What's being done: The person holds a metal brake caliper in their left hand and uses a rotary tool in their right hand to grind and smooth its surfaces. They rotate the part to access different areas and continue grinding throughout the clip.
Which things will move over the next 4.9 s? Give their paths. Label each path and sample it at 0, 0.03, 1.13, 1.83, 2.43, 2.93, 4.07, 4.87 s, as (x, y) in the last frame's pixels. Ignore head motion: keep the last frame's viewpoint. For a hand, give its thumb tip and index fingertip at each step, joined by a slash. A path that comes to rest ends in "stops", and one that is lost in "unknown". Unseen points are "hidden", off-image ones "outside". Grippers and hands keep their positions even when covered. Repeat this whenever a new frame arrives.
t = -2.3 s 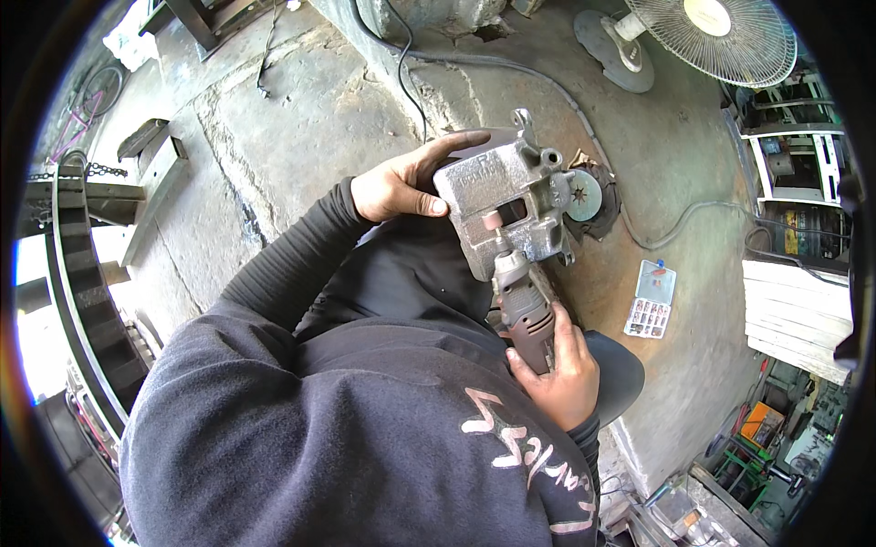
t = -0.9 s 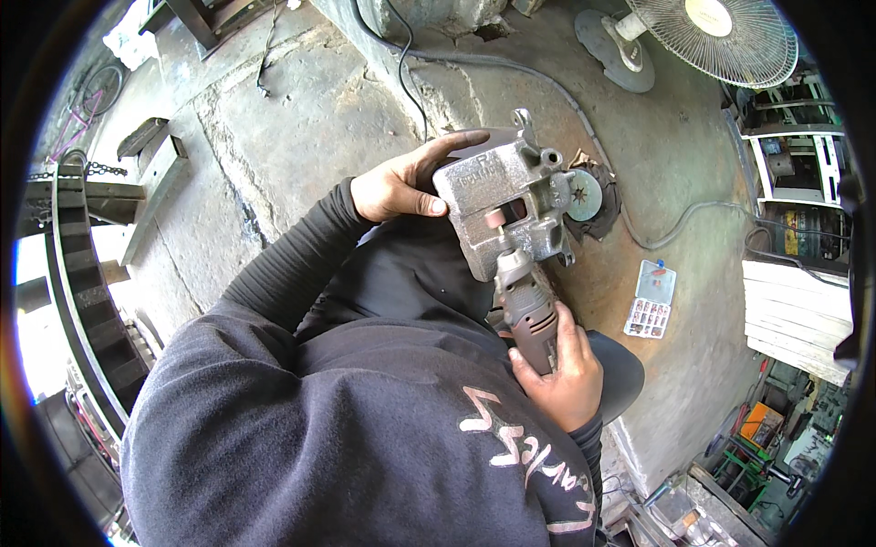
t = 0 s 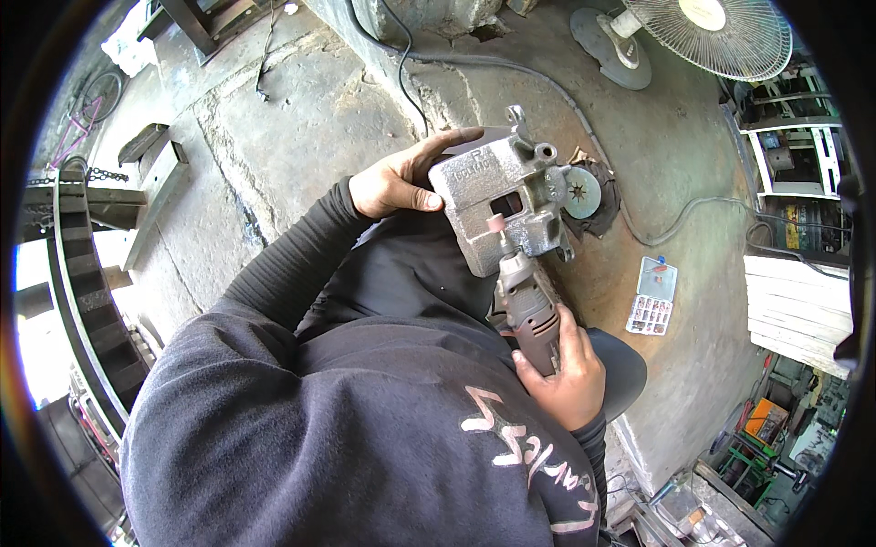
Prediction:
metal brake caliper: (500, 196) (500, 195) (500, 186) (484, 177) stops
gray corded rotary tool: (531, 310) (532, 310) (517, 312) (522, 319) (545, 303) stops
left hand: (445, 215)/(481, 133) (445, 215)/(481, 133) (445, 199)/(479, 126) (434, 121)/(447, 122) (438, 117)/(450, 120) stops
right hand: (516, 356)/(561, 302) (514, 356)/(558, 301) (511, 353)/(553, 295) (519, 354)/(561, 303) (525, 348)/(569, 298) (528, 348)/(572, 298) (534, 346)/(577, 294) (532, 343)/(578, 290)

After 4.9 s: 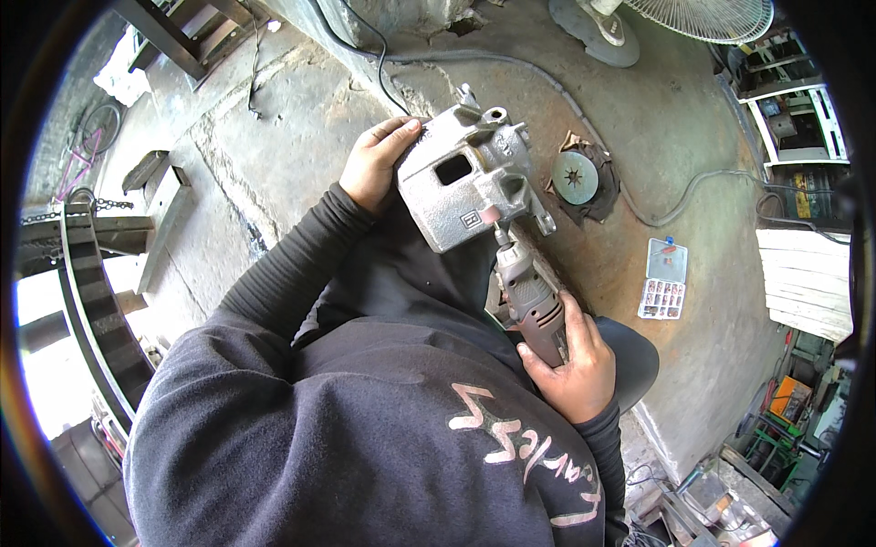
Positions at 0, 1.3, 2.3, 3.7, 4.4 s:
gray corded rotary tool: (532, 301) (541, 282) (532, 285) (542, 284) (530, 297)

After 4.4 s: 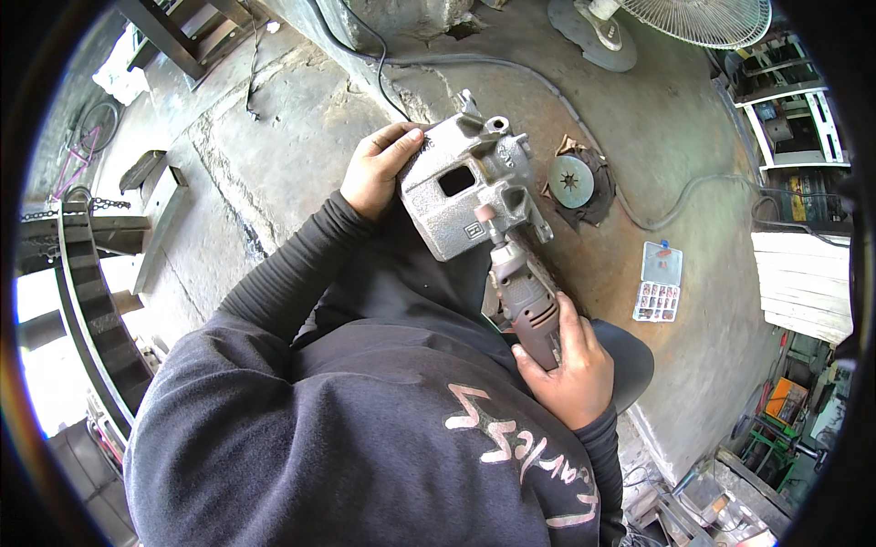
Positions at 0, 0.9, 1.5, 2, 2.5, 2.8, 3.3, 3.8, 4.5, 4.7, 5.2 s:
gray corded rotary tool: (526, 299) (533, 317) (528, 303) (529, 305) (553, 277) (554, 279) (544, 283) (552, 300) (538, 298) (538, 297) (530, 297)
right hand: (521, 350)/(565, 290) (524, 360)/(567, 302) (520, 354)/(565, 293) (522, 354)/(566, 295) (542, 332)/(585, 270) (545, 332)/(587, 270) (542, 333)/(584, 268) (535, 350)/(583, 292) (523, 348)/(569, 293) stops

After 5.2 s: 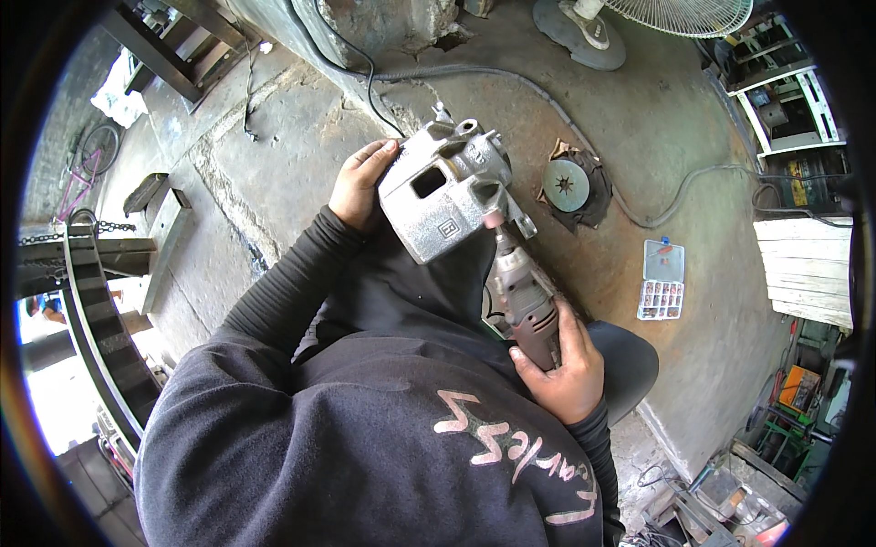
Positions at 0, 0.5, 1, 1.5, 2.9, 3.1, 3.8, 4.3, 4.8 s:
metal brake caliper: (442, 187) (445, 188) (447, 194) (445, 213) (444, 230) stops
gray corded rotary tool: (526, 302) (515, 313) (530, 310) (618, 298) (606, 279) (604, 274) (603, 259) (602, 264) (602, 283)
left hand: (390, 143)/(406, 142) (390, 142)/(406, 141) (393, 147)/(406, 145) (390, 167)/(405, 157) (386, 189)/(402, 173) (385, 191)/(401, 172) (379, 188)/(396, 171) stops
right hand: (516, 349)/(560, 294) (511, 354)/(553, 296) (527, 360)/(567, 298) (638, 342)/(651, 271) (666, 314)/(637, 236) (663, 307)/(636, 230) (665, 279)/(636, 221) (659, 294)/(635, 231) (656, 307)/(634, 246)

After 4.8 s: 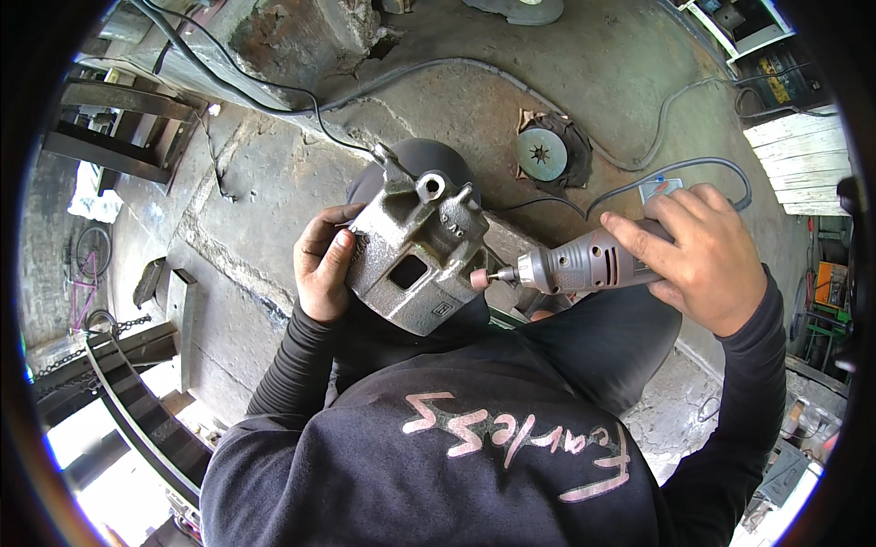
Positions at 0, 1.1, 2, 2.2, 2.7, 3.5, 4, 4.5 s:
metal brake caliper: (416, 248) (417, 247) (417, 253) (415, 247) (412, 245) (387, 216) (385, 224) (387, 228)
gray corded rotary tool: (591, 261) (590, 259) (586, 248) (590, 236) (603, 245) (528, 288) (510, 289) (510, 287)
left hand: (346, 233)/(357, 209) (345, 234)/(358, 209) (346, 241)/(359, 215) (344, 235)/(357, 211) (339, 227)/(354, 204) (319, 200)/(336, 188) (313, 214)/(328, 200) (313, 219)/(326, 204)
right hand: (655, 269)/(613, 217) (654, 254)/(613, 213) (652, 238)/(613, 203) (652, 232)/(611, 191) (651, 271)/(627, 206) (534, 344)/(565, 271) (518, 347)/(546, 276) (519, 346)/(550, 274)

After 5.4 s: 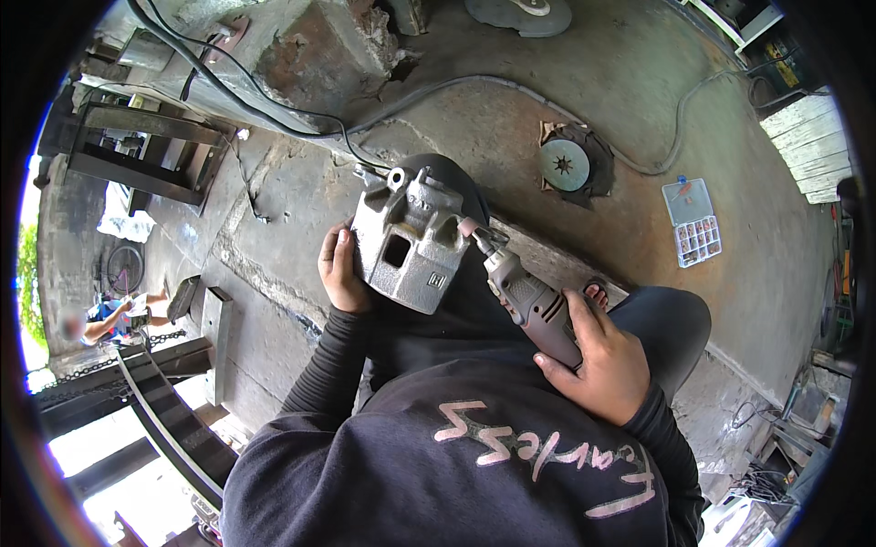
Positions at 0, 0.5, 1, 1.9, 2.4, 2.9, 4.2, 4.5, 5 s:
metal brake caliper: (411, 239) (409, 239) (408, 239) (410, 240) (416, 240) (440, 243) (444, 232) (442, 247) (444, 247)
gray corded rotary tool: (532, 302) (536, 313) (539, 312) (532, 307) (541, 300) (551, 293) (582, 180) (586, 280) (583, 277)
left hand: (340, 232)/(353, 218) (339, 232)/(351, 217) (338, 233)/(352, 219) (340, 234)/(352, 219) (346, 230)/(357, 218) (377, 236)/(388, 222) (427, 258)/(422, 235) (434, 279)/(428, 259) (453, 278)/(441, 254)
right hand: (542, 363)/(573, 289) (542, 373)/(573, 297) (544, 373)/(576, 299) (539, 369)/(570, 295) (549, 357)/(576, 286) (556, 350)/(585, 278) (613, 204)/(565, 182) (596, 348)/(597, 269) (641, 333)/(612, 248)

